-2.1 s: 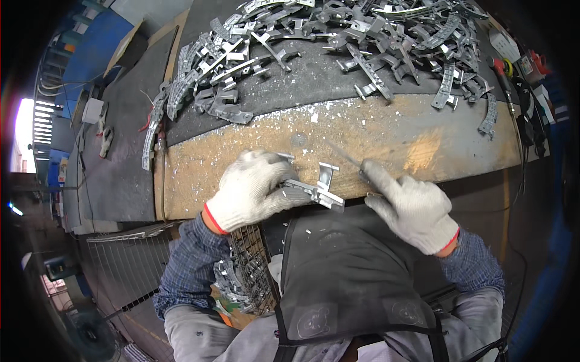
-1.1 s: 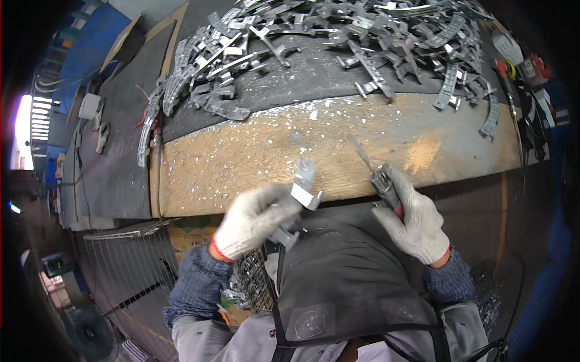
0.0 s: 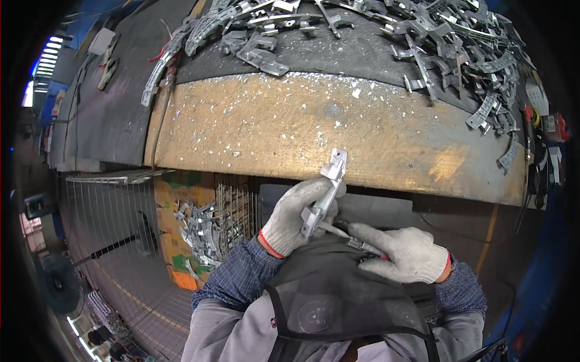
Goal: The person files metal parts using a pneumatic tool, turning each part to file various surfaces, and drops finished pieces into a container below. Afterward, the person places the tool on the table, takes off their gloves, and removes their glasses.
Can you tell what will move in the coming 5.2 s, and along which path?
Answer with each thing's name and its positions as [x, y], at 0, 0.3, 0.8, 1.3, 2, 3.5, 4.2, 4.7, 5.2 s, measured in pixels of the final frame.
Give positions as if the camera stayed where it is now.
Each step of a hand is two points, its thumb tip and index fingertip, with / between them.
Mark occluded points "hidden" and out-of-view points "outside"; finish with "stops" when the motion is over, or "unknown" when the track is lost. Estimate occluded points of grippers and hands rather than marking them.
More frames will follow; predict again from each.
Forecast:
curved silver metal bracket: [325, 194] [318, 190] [323, 200] [323, 201] [323, 201] [313, 177] [303, 171] stops
red pneumatic file: [366, 247] [374, 259] [377, 238] [375, 237] [381, 232] [365, 206] [384, 201] [377, 206] [374, 209]
white work glove with red cuff: [410, 255] [414, 261] [412, 256] [412, 251] [421, 249] [406, 239] [428, 229] [420, 234] [419, 237]
white work glove with red cuff: [291, 217] [290, 218] [299, 215] [299, 217] [299, 217] [283, 197] [272, 195] stops
left hand: [320, 181]/[340, 190] [324, 193]/[333, 185] [324, 192]/[318, 188] [323, 194]/[321, 191] [323, 197]/[321, 190] [310, 166]/[308, 140] [304, 170]/[307, 146] [302, 178]/[309, 149] [306, 165]/[307, 144]
right hand: [365, 271]/[359, 228] [368, 280]/[360, 236] [369, 258]/[371, 214] [367, 255]/[367, 213] [374, 251]/[376, 210] [355, 231]/[363, 180] [375, 223]/[381, 173] [369, 228]/[373, 183] [364, 229]/[367, 180]

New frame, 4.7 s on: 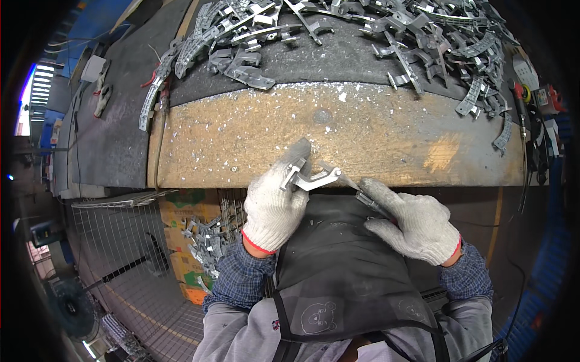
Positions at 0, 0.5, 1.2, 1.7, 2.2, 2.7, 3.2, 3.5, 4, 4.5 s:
curved silver metal bracket: [306, 181] [303, 181] [269, 134] [286, 117] [305, 139] [308, 133] [322, 199] [324, 195] stops
red pneumatic file: [374, 205] [372, 208] [387, 192] [389, 197] [364, 202] [365, 194] [386, 215] [375, 247] [369, 245] [368, 240]
white work glove with red cuff: [420, 226] [419, 230] [422, 222] [421, 225] [411, 222] [413, 216] [422, 238] [416, 259] [411, 258] [410, 258]
white work glove with red cuff: [275, 205] [274, 206] [226, 122] [246, 149] [269, 175] [271, 173] [294, 230] [299, 221] stops
left hand: [299, 185]/[303, 157] [301, 173]/[300, 153] [253, 110]/[266, 78] [280, 123]/[255, 73] [299, 145]/[299, 138] [301, 142]/[297, 135] [315, 203]/[319, 190] [319, 201]/[314, 195] [313, 204]/[313, 194] [316, 202]/[314, 188]
right hand: [369, 227]/[368, 182] [364, 228]/[362, 180] [376, 216]/[384, 167] [378, 219]/[387, 170] [360, 225]/[357, 178] [361, 216]/[356, 169] [378, 242]/[381, 188] [370, 269]/[368, 222] [365, 267]/[360, 223] [365, 261]/[362, 221]

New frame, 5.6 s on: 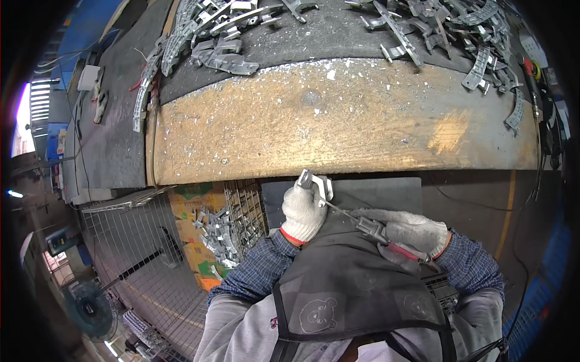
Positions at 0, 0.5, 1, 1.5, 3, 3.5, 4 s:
curved silver metal bracket: [316, 185] [313, 190] [310, 191] [312, 183] [290, 189] [301, 185] [292, 178]
red pneumatic file: [382, 238] [384, 202] [369, 186] [377, 209] [347, 192] [343, 250] [339, 216]
white work glove with red cuff: [415, 234] [428, 221] [415, 212] [431, 227] [415, 187] [390, 235] [429, 221]
white work glove with red cuff: [303, 212] [286, 221] [288, 222] [285, 212] [260, 221] [280, 218] [261, 202]
left hand: [320, 178]/[319, 190] [318, 188]/[329, 181] [305, 180]/[331, 178] [310, 183]/[321, 183] [279, 176]/[307, 181] [281, 180]/[295, 170] [289, 165]/[303, 163]
right hand: [372, 233]/[351, 214] [382, 224]/[374, 175] [364, 209]/[363, 163] [381, 230]/[374, 183] [365, 219]/[339, 174] [340, 248]/[325, 215] [372, 229]/[342, 202]

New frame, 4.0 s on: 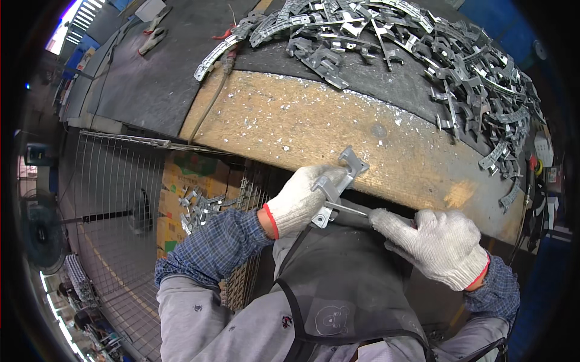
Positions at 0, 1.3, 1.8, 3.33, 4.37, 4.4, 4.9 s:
curved silver metal bracket: [336, 188] [328, 201] [323, 196] hidden hidden hidden hidden
red pneumatic file: [391, 224] [378, 218] [382, 212] [473, 175] stops
white work glove with red cuff: [443, 246] [411, 246] [411, 242] [448, 225] [408, 197] [413, 201] [414, 151]
white work glove with red cuff: [299, 199] hidden hidden [264, 206] [348, 188] [354, 186] [388, 189]
left hand: [343, 175]/[348, 179] [327, 197]/[356, 197] [321, 190]/[350, 194] [318, 190]/[322, 176] [417, 190]/[410, 182] [420, 195]/[414, 184] [421, 207]/[424, 170]
right hand: [396, 246]/[383, 218] [371, 237]/[377, 200] [371, 230]/[377, 190] [444, 205]/[455, 181] [438, 239]/[442, 179] [435, 229]/[434, 172] [463, 117]/[442, 122]

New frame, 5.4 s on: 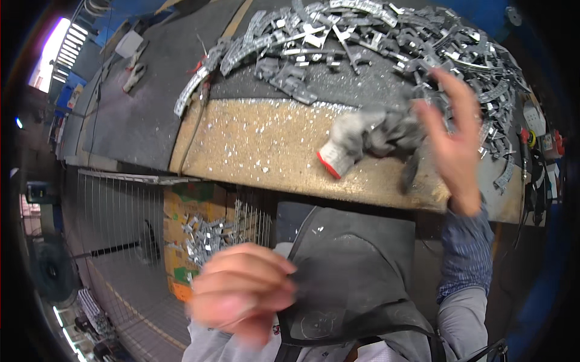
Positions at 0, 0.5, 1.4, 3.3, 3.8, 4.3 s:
white work glove with red cuff: [352, 140] [325, 128] stops
black-framed glasses: hidden [378, 254] [406, 124] stops
left hand: [268, 354]/[267, 305] [345, 264]/[368, 207] [389, 284]/[389, 254] unknown
right hand: [427, 110]/[437, 82] [504, 259]/[487, 262] [456, 185]/[496, 160] unknown

